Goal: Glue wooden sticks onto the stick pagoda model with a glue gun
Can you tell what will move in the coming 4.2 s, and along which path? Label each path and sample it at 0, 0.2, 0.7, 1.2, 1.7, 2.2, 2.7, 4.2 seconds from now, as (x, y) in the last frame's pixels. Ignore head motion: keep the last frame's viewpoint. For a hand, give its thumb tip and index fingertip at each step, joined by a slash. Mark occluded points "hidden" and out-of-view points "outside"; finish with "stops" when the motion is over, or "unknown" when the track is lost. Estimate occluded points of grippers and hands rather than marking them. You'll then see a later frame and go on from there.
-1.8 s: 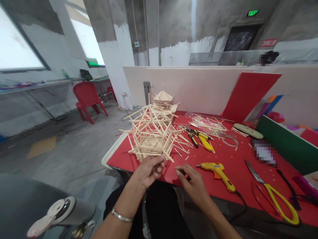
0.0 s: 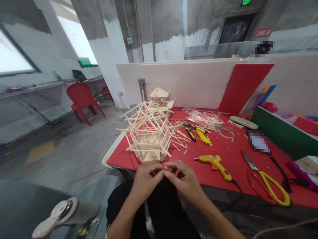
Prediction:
short wooden stick: (165, 168) (167, 171) (187, 172) (198, 166) (187, 161) (192, 158) (196, 154) (187, 163)
left hand: (165, 171)/(166, 173) (168, 174)/(169, 174) (190, 174)/(187, 174) (199, 166)/(196, 167) (185, 159)/(187, 173) unknown
right hand: (167, 173)/(165, 167) (170, 170)/(166, 171) (189, 171)/(184, 171) (207, 165)/(199, 160) (192, 161)/(188, 164) unknown

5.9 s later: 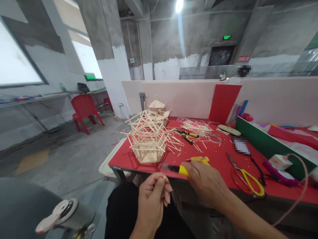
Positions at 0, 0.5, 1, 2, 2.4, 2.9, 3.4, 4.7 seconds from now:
short wooden stick: (164, 177) (159, 173) (156, 173) (160, 160) (156, 158) (157, 151) (159, 151) (160, 150)
yellow utility knife: (182, 170) (180, 177) (177, 176) (221, 155) stops
left hand: (166, 178)/(168, 186) (163, 175)/(163, 178) (158, 174)/(159, 179) (159, 160)/(161, 161) (156, 156)/(156, 163) (157, 149)/(155, 155) (159, 150)/(156, 154) (159, 148)/(157, 153)
right hand: (192, 170)/(187, 163) (186, 181)/(180, 170) (181, 181)/(175, 170) (165, 165)/(162, 160) (162, 164)/(157, 157) (168, 158)/(166, 156) (168, 156)/(166, 154) (164, 155)/(162, 149)

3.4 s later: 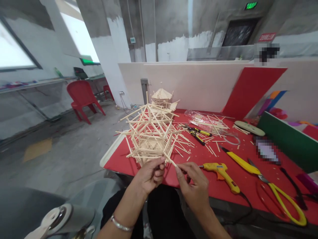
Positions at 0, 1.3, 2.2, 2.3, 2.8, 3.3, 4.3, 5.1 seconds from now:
short wooden stick: (165, 160) (167, 159) (166, 159) (167, 160) (166, 161) (166, 171) hidden hidden
left hand: (166, 158)/(162, 164) (166, 156)/(164, 162) (167, 156)/(164, 162) (167, 156)/(164, 162) (166, 158)/(164, 163) (168, 166)/(166, 169) (184, 159)/(181, 159) (181, 158)/(176, 155)
right hand: (180, 171)/(176, 168) (174, 169)/(171, 159) (173, 167)/(171, 157) (173, 167)/(171, 157) (173, 167)/(171, 158) (176, 174)/(173, 174) (206, 153)/(204, 154) (189, 138)/(188, 140)

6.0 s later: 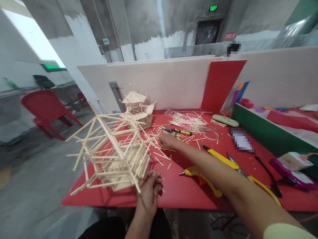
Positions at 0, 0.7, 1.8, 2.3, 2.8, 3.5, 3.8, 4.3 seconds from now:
short wooden stick: hidden hidden hidden (157, 174) (159, 172) (161, 168) (159, 166) (160, 164)
right hand: (161, 147)/(162, 143) (157, 155)/(157, 151) (158, 151)/(159, 153) stops

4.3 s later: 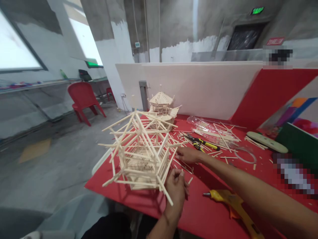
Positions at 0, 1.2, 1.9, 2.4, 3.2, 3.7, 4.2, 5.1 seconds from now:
short wooden stick: (182, 173) (154, 204) (155, 196) (156, 199) (156, 204) (143, 213) (159, 193) (159, 195)
left hand: (184, 171)/(182, 175) (153, 203)/(152, 208) (156, 195)/(155, 197) (155, 197)/(154, 203) (156, 205)/(155, 206) (153, 222)/(150, 211) (161, 193)/(160, 200) (161, 195)/(158, 200)
right hand: (177, 157)/(178, 157) (181, 176)/(178, 172) (172, 209)/(167, 184) (166, 208)/(167, 185) (166, 210)/(167, 187) (167, 210)/(168, 188) (170, 209)/(166, 188) (168, 199)/(159, 189)

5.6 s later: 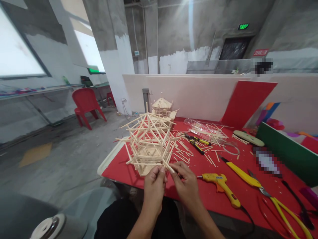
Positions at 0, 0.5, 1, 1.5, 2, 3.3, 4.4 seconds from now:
short wooden stick: (163, 168) (163, 169) (164, 167) (164, 168) (164, 169) (167, 175) (170, 185)
left hand: (167, 166)/(166, 175) (164, 167)/(164, 174) (167, 165)/(166, 174) (165, 166)/(166, 176) (167, 166)/(165, 173) (174, 170)/(171, 178) (169, 183)/(169, 186)
right hand: (172, 171)/(166, 165) (171, 170)/(166, 166) (172, 171)/(166, 167) (171, 172)/(166, 166) (171, 172)/(166, 166) (178, 173)/(172, 166) (173, 187)/(171, 185)

